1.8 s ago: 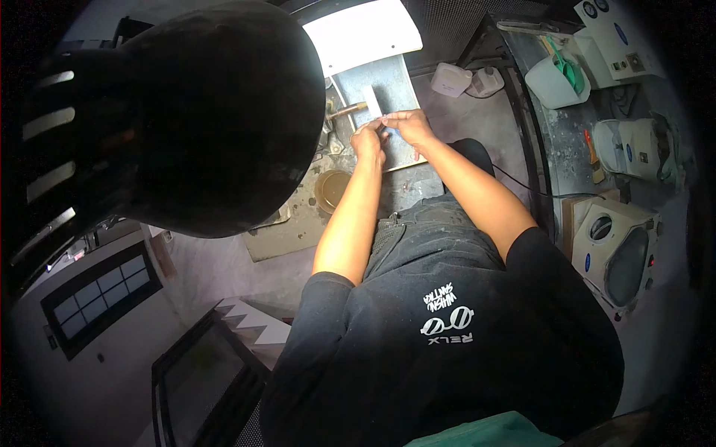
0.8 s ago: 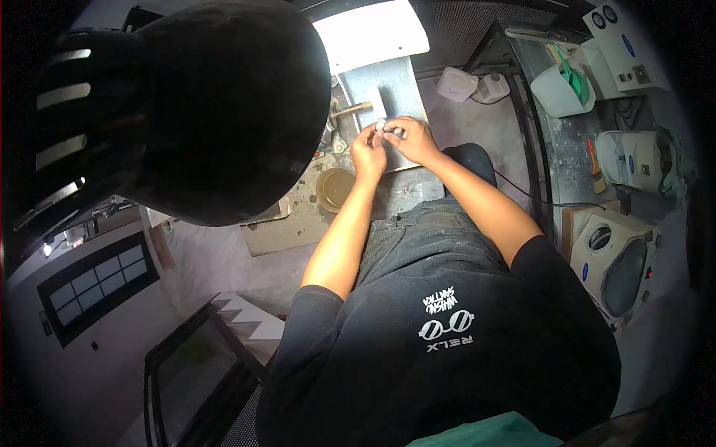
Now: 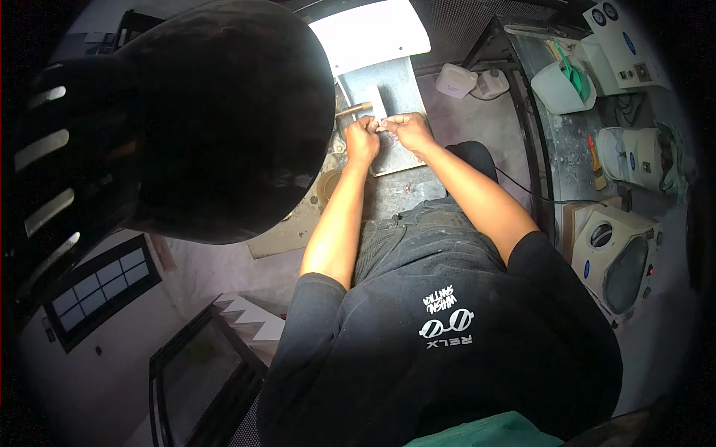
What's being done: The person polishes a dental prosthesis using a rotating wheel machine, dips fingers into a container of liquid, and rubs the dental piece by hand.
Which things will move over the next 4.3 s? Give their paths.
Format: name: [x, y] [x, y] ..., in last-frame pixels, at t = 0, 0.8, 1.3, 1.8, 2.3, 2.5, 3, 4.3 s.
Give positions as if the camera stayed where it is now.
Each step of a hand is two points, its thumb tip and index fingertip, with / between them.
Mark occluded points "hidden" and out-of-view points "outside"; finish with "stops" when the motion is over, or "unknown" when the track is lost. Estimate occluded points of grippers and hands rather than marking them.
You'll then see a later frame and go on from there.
left hand: [374, 119]/[376, 119] [373, 117]/[373, 114] [374, 119]/[373, 118] [383, 118]/[386, 120] [387, 116]/[391, 119] [386, 117]/[390, 119] [387, 117]/[390, 118] [374, 118]/[376, 119]

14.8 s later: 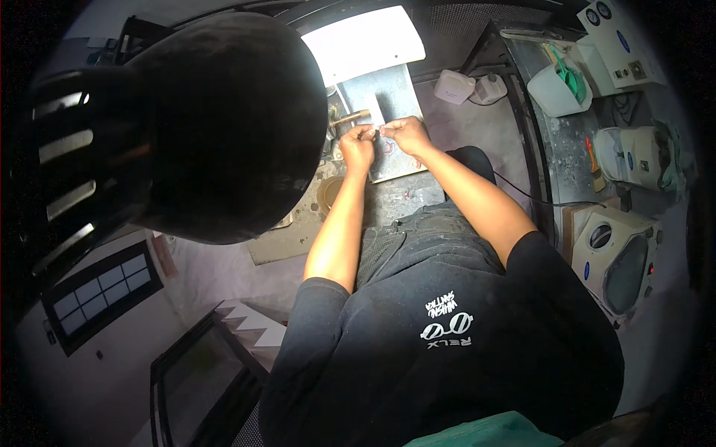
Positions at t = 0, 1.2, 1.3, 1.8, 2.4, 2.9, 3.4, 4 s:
small pale pink dental prosthesis: [378, 129] [363, 168] [363, 169] [362, 176] [358, 184] [359, 191] [368, 189] hidden
left hand: [371, 127]/[373, 125] [350, 173]/[353, 168] [349, 176]/[353, 171] [350, 185]/[351, 179] [352, 192]/[354, 185] [353, 199]/[353, 190] [361, 199]/[358, 193] unknown
right hand: [382, 127]/[383, 127] [413, 161]/[417, 123] [413, 163]/[417, 123] unknown

